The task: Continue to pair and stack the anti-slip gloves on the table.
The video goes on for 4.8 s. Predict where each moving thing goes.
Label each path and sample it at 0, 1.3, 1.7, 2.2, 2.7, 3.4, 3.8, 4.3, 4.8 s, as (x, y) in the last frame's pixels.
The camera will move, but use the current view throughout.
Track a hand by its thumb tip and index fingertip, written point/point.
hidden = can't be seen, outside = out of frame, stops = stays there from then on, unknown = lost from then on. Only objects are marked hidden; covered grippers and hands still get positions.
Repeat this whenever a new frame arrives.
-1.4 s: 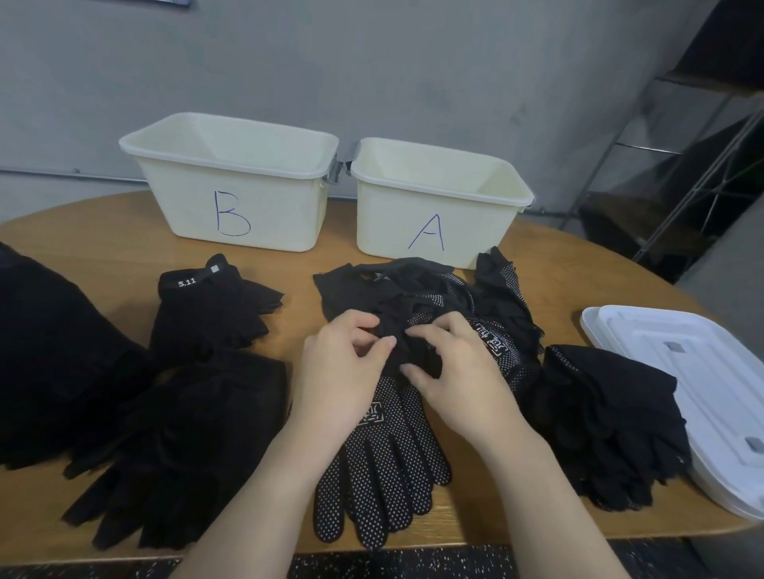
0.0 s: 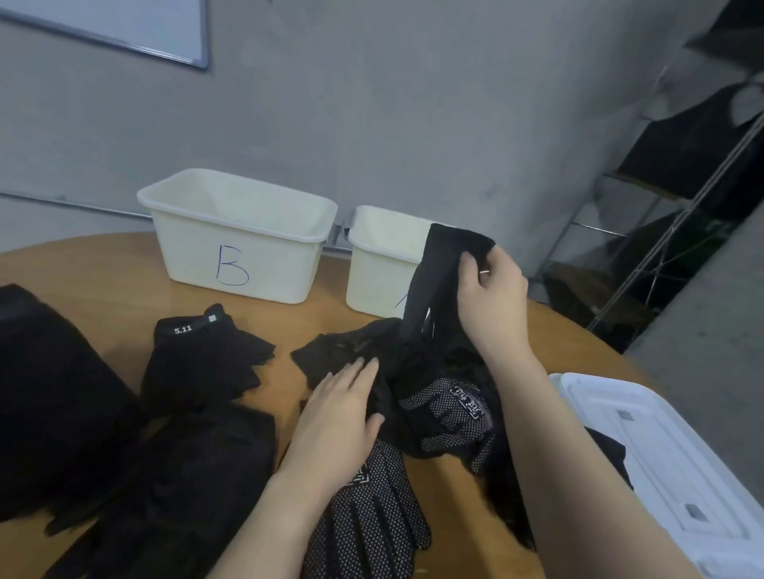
black full-finger anti-slip glove: (439, 293) (352, 486) (342, 490) (335, 488) (334, 490) (327, 487) (330, 485) (334, 461) (327, 477)
left hand: (381, 399)/(373, 340) (310, 441)/(312, 457) (295, 453)/(289, 466) (294, 446)/(285, 449) (292, 455)/(283, 477) (317, 410)/(323, 388) (321, 410)/(318, 404) (307, 403)/(314, 382) (309, 397)/(317, 389)
right hand: (469, 256)/(468, 278) (359, 416)/(391, 450) (355, 423)/(376, 446) (351, 413)/(357, 420) (355, 408)/(360, 417) (332, 462)/(337, 428) (321, 480)/(329, 420) (285, 555)/(272, 480) outside/(270, 531)

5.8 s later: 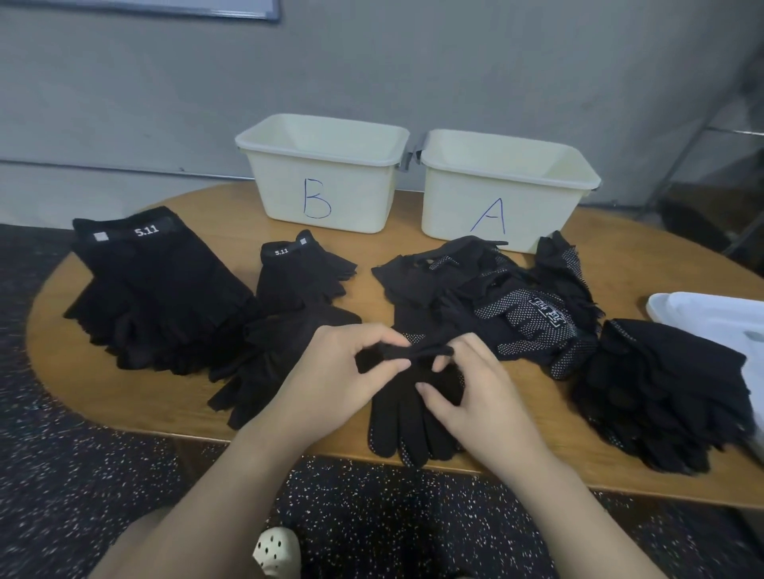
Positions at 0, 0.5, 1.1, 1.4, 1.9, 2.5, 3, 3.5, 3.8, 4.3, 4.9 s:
black full-finger anti-slip glove: (413, 394) (424, 407) (434, 415) (441, 411) (426, 411) (414, 412) (427, 410) (484, 362) (563, 364) (700, 329) (670, 360)
left hand: (403, 361)/(408, 342) (409, 401)/(413, 383) (425, 404)/(420, 386) (437, 449)/(430, 419) (430, 420)/(421, 348) (408, 379)/(405, 362) (427, 368)/(423, 364) (488, 359)/(502, 339) (563, 363)/(578, 345) (705, 314)/(708, 313) (669, 330)/(654, 349)
right hand: (419, 384)/(437, 374) (434, 388)/(430, 358) (456, 371)/(433, 359) (452, 362)/(433, 358) (435, 378)/(419, 338) (426, 388)/(428, 340) (426, 387)/(430, 351) (516, 358)/(519, 349) (610, 380)/(601, 352) outside/(762, 309) (736, 340)/(732, 345)

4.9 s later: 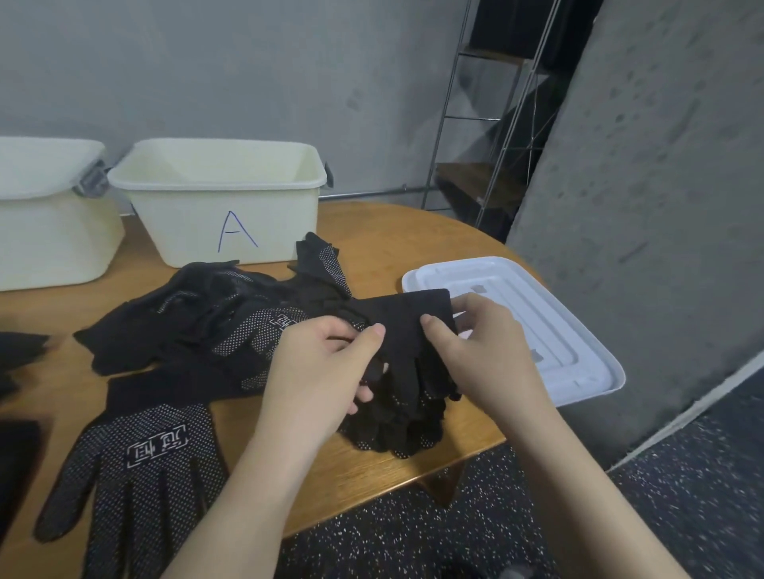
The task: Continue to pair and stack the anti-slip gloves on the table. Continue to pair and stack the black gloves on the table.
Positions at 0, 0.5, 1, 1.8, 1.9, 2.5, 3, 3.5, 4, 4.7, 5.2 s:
black full-finger anti-slip glove: (403, 340) (394, 352) (385, 370) (367, 362) stops
white-dotted black glove with logo: (146, 468) (146, 468) (146, 468) (146, 468) (146, 468) (146, 468) (63, 484) outside stops
black fingerless 5.11 glove: hidden hidden hidden (164, 357) (164, 357) (164, 357) (164, 357) (152, 348) (48, 350) (33, 466) outside
left hand: (374, 321)/(371, 342) (377, 332)/(370, 278) (366, 374)/(373, 320) (89, 457)/(128, 386) (106, 447)/(128, 374) (115, 407)/(124, 370) (110, 410)/(108, 405) (103, 412)/(121, 375) (32, 399)/outside outside outside
right hand: (429, 311)/(433, 315) (410, 320)/(415, 290) (392, 344)/(391, 302) (207, 343)/(214, 308) (206, 342)/(209, 318) (191, 344)/(187, 320) (161, 392)/(166, 376) (140, 307)/(130, 303) (108, 262)/(77, 265) (85, 397)/(67, 379) (32, 424)/(14, 427)

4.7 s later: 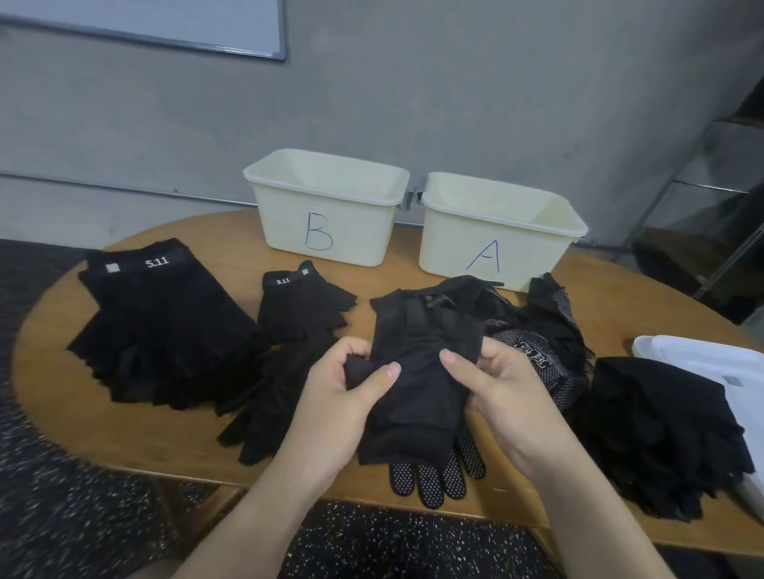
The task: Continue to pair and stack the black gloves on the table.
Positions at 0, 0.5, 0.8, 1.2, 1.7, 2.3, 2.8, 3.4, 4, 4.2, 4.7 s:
black fingerless 5.11 glove: (415, 388) (402, 412) (408, 445) (404, 403) (377, 400) (391, 388) (432, 407) (355, 402) (339, 400) (337, 404) (341, 407)
left hand: (399, 363)/(395, 355) (377, 385)/(381, 385) (377, 406)/(374, 421) (368, 406)/(352, 428) (338, 419)/(336, 421) (364, 404)/(317, 358) (387, 443)/(409, 408) (334, 382)/(324, 360) (307, 368)/(285, 342) (310, 365)/(299, 349) (326, 358)/(307, 328)
right hand: (445, 355)/(429, 338) (418, 360)/(400, 358) (418, 408)/(418, 423) (447, 366)/(427, 356) (412, 343)/(394, 341) (422, 334)/(409, 305) (471, 371)/(424, 355) (378, 350)/(393, 375) (346, 356)/(351, 337) (341, 356)/(347, 330) (340, 358)/(350, 353)

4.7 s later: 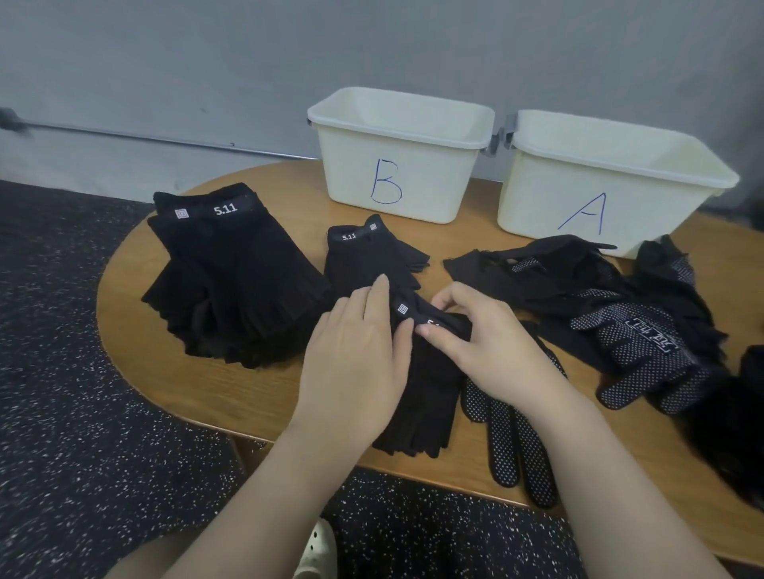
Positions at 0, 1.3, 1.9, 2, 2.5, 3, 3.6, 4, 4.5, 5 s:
black fingerless 5.11 glove: (420, 380) (455, 338) (470, 313) (475, 309) (452, 269) (390, 217) (370, 243) (368, 248) (371, 254) (371, 254)
black fingerless glove: hidden (419, 312) (448, 299) (448, 285) (449, 236) (389, 219) (369, 246) (368, 252) (372, 260) (372, 260)
left hand: (405, 325)/(382, 289) (441, 345)/(435, 310) (475, 354)/(448, 273) (516, 388)/(487, 285) (445, 263)/(451, 253) (378, 227)/(357, 202) (364, 270)/(336, 235) (371, 273)/(334, 237) (419, 324)/(408, 313) (445, 348)/(436, 301)
right hand: (418, 326)/(430, 321) (495, 298)/(480, 277) (516, 298)/(484, 295) (507, 300)/(474, 292) (497, 279)/(498, 222) (400, 187)/(396, 185) (375, 228)/(379, 231) (372, 239)/(386, 235) (439, 245)/(446, 227) (534, 318)/(546, 279)

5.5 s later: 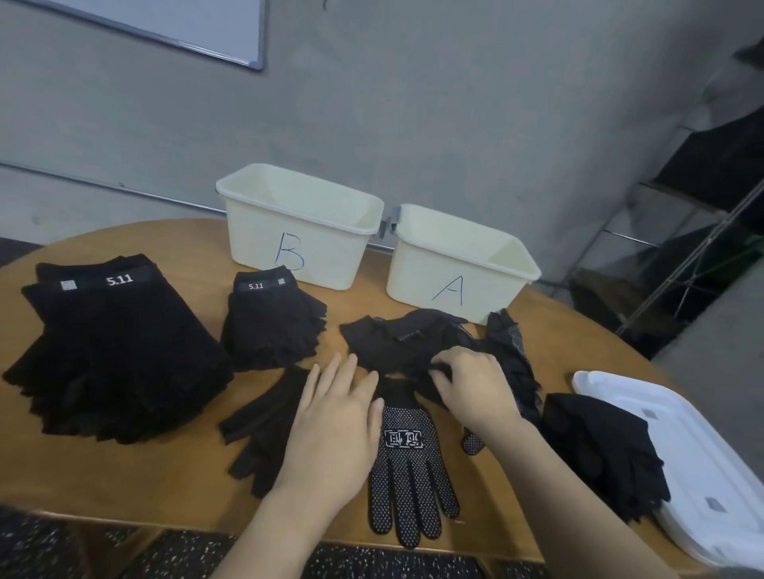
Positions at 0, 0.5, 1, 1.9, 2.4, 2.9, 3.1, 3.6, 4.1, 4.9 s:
white-dotted black glove with logo: (406, 460) (406, 460) (406, 460) (406, 460) (406, 460) (406, 460) (406, 460) (406, 460) (406, 460) (342, 460)
black full-finger anti-slip glove: (439, 364) (451, 322) (446, 342) (452, 442) (409, 449) (401, 449) (396, 448) (396, 448) (383, 439) (377, 431)
left hand: (381, 392)/(376, 365) (399, 414)/(394, 383) (402, 348)/(398, 340) (420, 435)/(417, 452) (368, 416)/(364, 434) (357, 420)/(348, 443) (359, 427)/(349, 441) (381, 418)/(386, 394) (375, 379)/(375, 360) (371, 385)/(366, 392)
right hand: (435, 363)/(429, 360) (480, 290)/(479, 315) (499, 278)/(473, 283) (476, 381)/(463, 407) (414, 370)/(424, 396) (405, 377)/(432, 402) (401, 379)/(421, 401) (405, 394)/(420, 373) (387, 426)/(394, 385) (372, 420)/(382, 378)

